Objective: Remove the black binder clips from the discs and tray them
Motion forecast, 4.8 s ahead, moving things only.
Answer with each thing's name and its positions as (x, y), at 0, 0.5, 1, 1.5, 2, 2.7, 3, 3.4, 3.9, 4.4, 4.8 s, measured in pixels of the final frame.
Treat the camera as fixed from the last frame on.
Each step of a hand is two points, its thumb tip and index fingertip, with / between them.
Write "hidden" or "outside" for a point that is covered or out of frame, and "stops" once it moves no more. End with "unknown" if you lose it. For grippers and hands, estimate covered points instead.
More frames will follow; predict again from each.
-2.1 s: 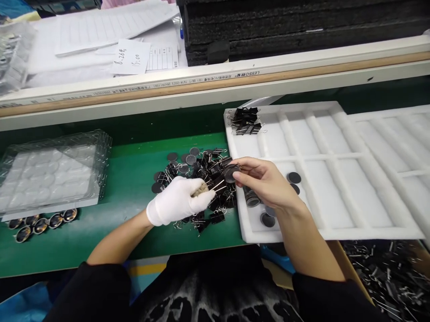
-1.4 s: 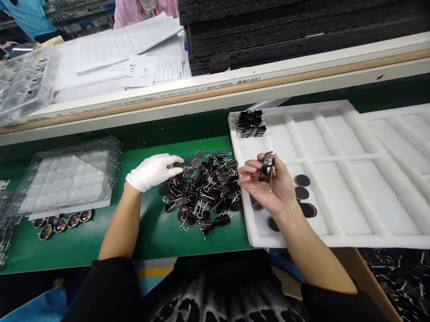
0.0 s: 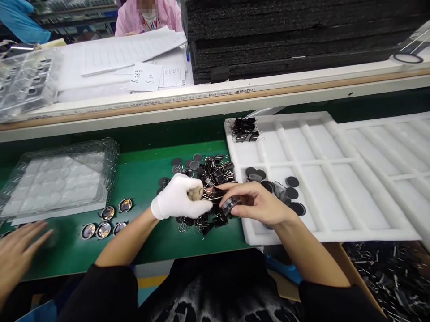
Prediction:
round watch case with dark disc cover: (231, 205) (242, 184) (240, 192) (256, 175) (251, 139) (247, 141) stops
black binder clip: hidden (254, 184) (251, 189) (254, 159) (257, 139) stops
black binder clip: (216, 196) (229, 184) (232, 195) (249, 176) (246, 139) (241, 142) stops
dark gray disc: hidden hidden hidden hidden (296, 191) (265, 191) (248, 191) (222, 190) (216, 186) (236, 171) (248, 171)
round metal watch case: hidden hidden hidden hidden hidden hidden (125, 209) (142, 205) (209, 185) (237, 173) (248, 174)
left hand: (205, 201)/(190, 202) (211, 194)/(198, 200) (221, 205)/(206, 213) (244, 182)/(234, 196) (247, 143)/(236, 142) (140, 180)/(142, 174) (126, 219)/(115, 205) (147, 206)/(136, 202) (205, 190)/(198, 183) (203, 178)/(197, 172) (227, 191)/(213, 194)
right hand: (227, 211)/(218, 205) (236, 189)/(230, 182) (237, 198)/(228, 192) (258, 183)/(252, 176) (294, 192)/(289, 184) unknown

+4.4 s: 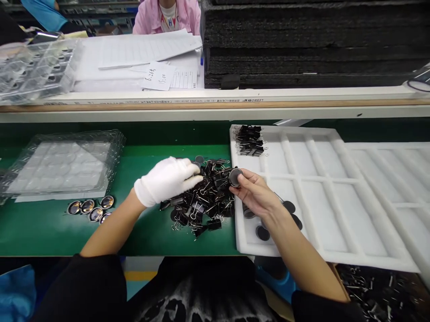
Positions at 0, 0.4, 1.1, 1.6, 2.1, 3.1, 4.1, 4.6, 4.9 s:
dark gray disc: (236, 177) (246, 179) (232, 194) (244, 190) (256, 173) (235, 198) (243, 175) (243, 175) (257, 161)
round metal watch case: (236, 180) (247, 182) (232, 195) (244, 191) (257, 175) (237, 200) (244, 177) (246, 175) (261, 162)
black binder clip: hidden (226, 191) (221, 189) (235, 195) (254, 173) hidden (253, 170) (253, 172) (266, 159)
black binder clip: hidden hidden hidden hidden hidden (218, 195) (232, 177) (233, 178) (248, 163)
left hand: (202, 180)/(197, 174) (225, 196)/(211, 197) (219, 193)/(201, 195) (226, 203)/(208, 204) (209, 169)/(200, 168) (221, 205)/(200, 197) (224, 187)/(216, 196) (230, 178)/(225, 194) (258, 159)/(248, 165)
right hand: (233, 176)/(231, 173) (248, 178)/(247, 176) (232, 195)/(231, 189) (239, 194)/(237, 186) (252, 182)/(252, 171) (230, 210)/(226, 197) (245, 172)/(249, 169) (244, 177)/(250, 172) (279, 171)/(290, 152)

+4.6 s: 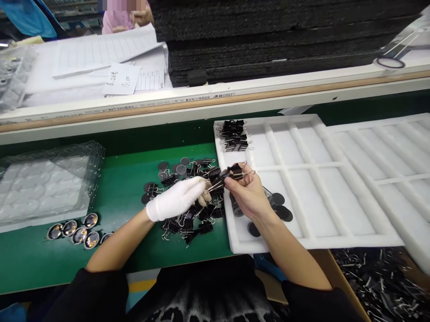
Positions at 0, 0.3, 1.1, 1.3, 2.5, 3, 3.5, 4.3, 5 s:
dark gray disc: (226, 174) (238, 158) (237, 150) stops
round metal watch case: (226, 176) (241, 160) (240, 152) hidden hidden hidden hidden hidden hidden
black binder clip: (236, 170) (246, 155) (243, 150) stops
black binder clip: (217, 179) (229, 161) (230, 152) stops
dark gray disc: hidden hidden hidden hidden (219, 188) (207, 201) (210, 203) (223, 181) (218, 217)
round metal watch case: hidden hidden hidden hidden (133, 224) (189, 203) (208, 206) (223, 184) (218, 220)
black binder clip: hidden hidden hidden hidden hidden hidden hidden (190, 168) (206, 211)
left hand: (210, 182)/(209, 198) (236, 158)/(229, 164) (231, 150)/(224, 145) (164, 162)/(165, 157) (142, 226)/(135, 215) (198, 210)/(190, 195) (210, 210)/(209, 184) (194, 174)/(181, 178) (208, 218)/(183, 213)
right hand: (224, 179)/(232, 171) (259, 168)/(268, 147) (236, 185)/(232, 182) (238, 176)/(233, 180) (222, 187)/(221, 187) (216, 206)/(205, 200) (208, 204)/(203, 186) (221, 185)/(217, 177) (216, 226)/(209, 224)

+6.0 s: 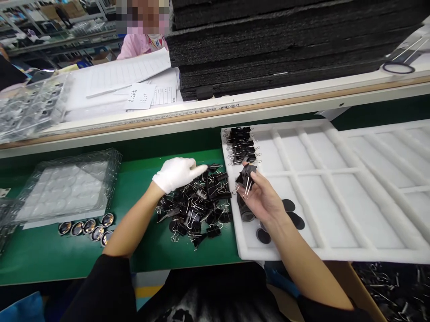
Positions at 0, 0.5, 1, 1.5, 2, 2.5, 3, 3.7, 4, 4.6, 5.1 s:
dark gray disc: (248, 174) (233, 186) (227, 197) (231, 198) (232, 201) (251, 160) (245, 167) stops
round metal watch case: (248, 177) (233, 189) (227, 200) (231, 201) (232, 203) (251, 162) hidden hidden hidden hidden hidden
black binder clip: (247, 178) (245, 184) (243, 190) (241, 197) (244, 200) (257, 160) (252, 166) stops
black binder clip: hidden (196, 171) (213, 191) (217, 200) (221, 204) (244, 161) (238, 168) stops
dark gray disc: hidden hidden hidden hidden hidden hidden (246, 181) (235, 186) (235, 187) (204, 213) (225, 194)
round metal watch case: hidden hidden hidden hidden hidden hidden hidden (120, 236) (138, 225) (195, 213) (225, 197)
left hand: (205, 169)/(192, 177) (197, 173)/(189, 178) (211, 197)/(193, 199) (206, 205)/(187, 209) (213, 201)/(200, 214) (246, 165)/(231, 164) (237, 172)/(221, 170) (126, 243)/(119, 239) (142, 231)/(129, 217) (197, 214)/(193, 203) (209, 173)/(204, 164)
right hand: (246, 172)/(244, 167) (232, 187)/(229, 179) (222, 201)/(219, 193) (228, 201)/(222, 194) (230, 204)/(224, 199) (270, 180)/(268, 174) (245, 184)/(242, 181) (236, 189)/(238, 184) (235, 189)/(235, 184) (219, 219)/(204, 222) (224, 193)/(221, 187)

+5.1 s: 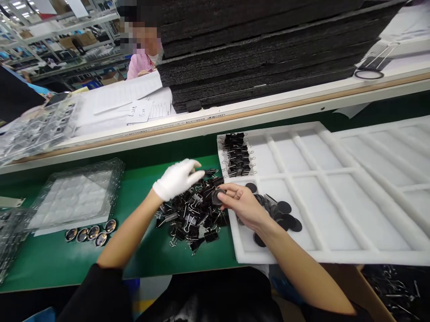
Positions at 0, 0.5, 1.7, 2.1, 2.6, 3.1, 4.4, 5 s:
dark gray disc: (218, 197) (218, 197) (222, 189) (244, 175) (235, 179) (219, 201) (243, 160) (260, 133)
round metal watch case: (218, 199) (219, 199) (222, 191) (244, 177) (236, 182) (218, 204) (244, 162) (261, 134)
black binder clip: hidden (209, 184) (214, 193) (242, 178) (235, 187) hidden (251, 158) (265, 134)
black binder clip: hidden hidden hidden hidden (204, 165) (206, 198) (236, 162) (255, 133)
left hand: (204, 178)/(200, 170) (200, 179)/(198, 189) (206, 201)/(200, 214) (214, 172)/(208, 174) (209, 162)/(210, 161) (204, 203)/(190, 207) (244, 157)/(233, 167) (267, 138)/(252, 134)
right hand: (216, 196)/(215, 190) (219, 198)/(216, 190) (221, 189)/(223, 186) (246, 170)/(243, 170) (235, 177)/(231, 172) (215, 203)/(210, 196) (237, 182)/(243, 161) (245, 174)/(240, 167)

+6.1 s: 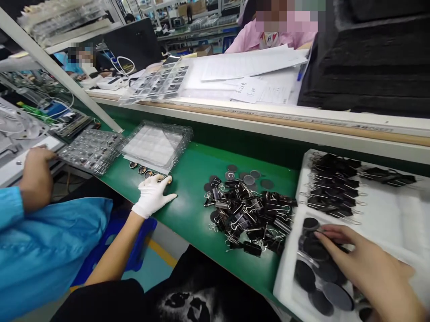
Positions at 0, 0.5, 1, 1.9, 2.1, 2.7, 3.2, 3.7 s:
dark gray disc: (312, 225) (325, 222) (302, 218) (328, 216) (331, 215) (326, 228) (327, 214) (339, 212)
round metal watch case: hidden (183, 181) (214, 185) (326, 218) (329, 218) (325, 231) (325, 217) (338, 215)
black binder clip: hidden hidden hidden hidden (269, 187) (295, 210) (305, 211) (318, 209)
left hand: (172, 191)/(168, 177) (186, 188)/(179, 176) (221, 194)/(214, 184) (275, 188)/(256, 185) (271, 184)/(256, 185) (290, 213)/(266, 207) (288, 214)/(265, 212) (298, 202)/(279, 209)
right hand: (319, 230)/(322, 233) (332, 216)/(334, 217) (306, 228)/(311, 222) (336, 218)/(328, 210) (339, 217)/(335, 209) (320, 229)/(313, 218) (335, 215)/(332, 210) (350, 214)/(341, 211)

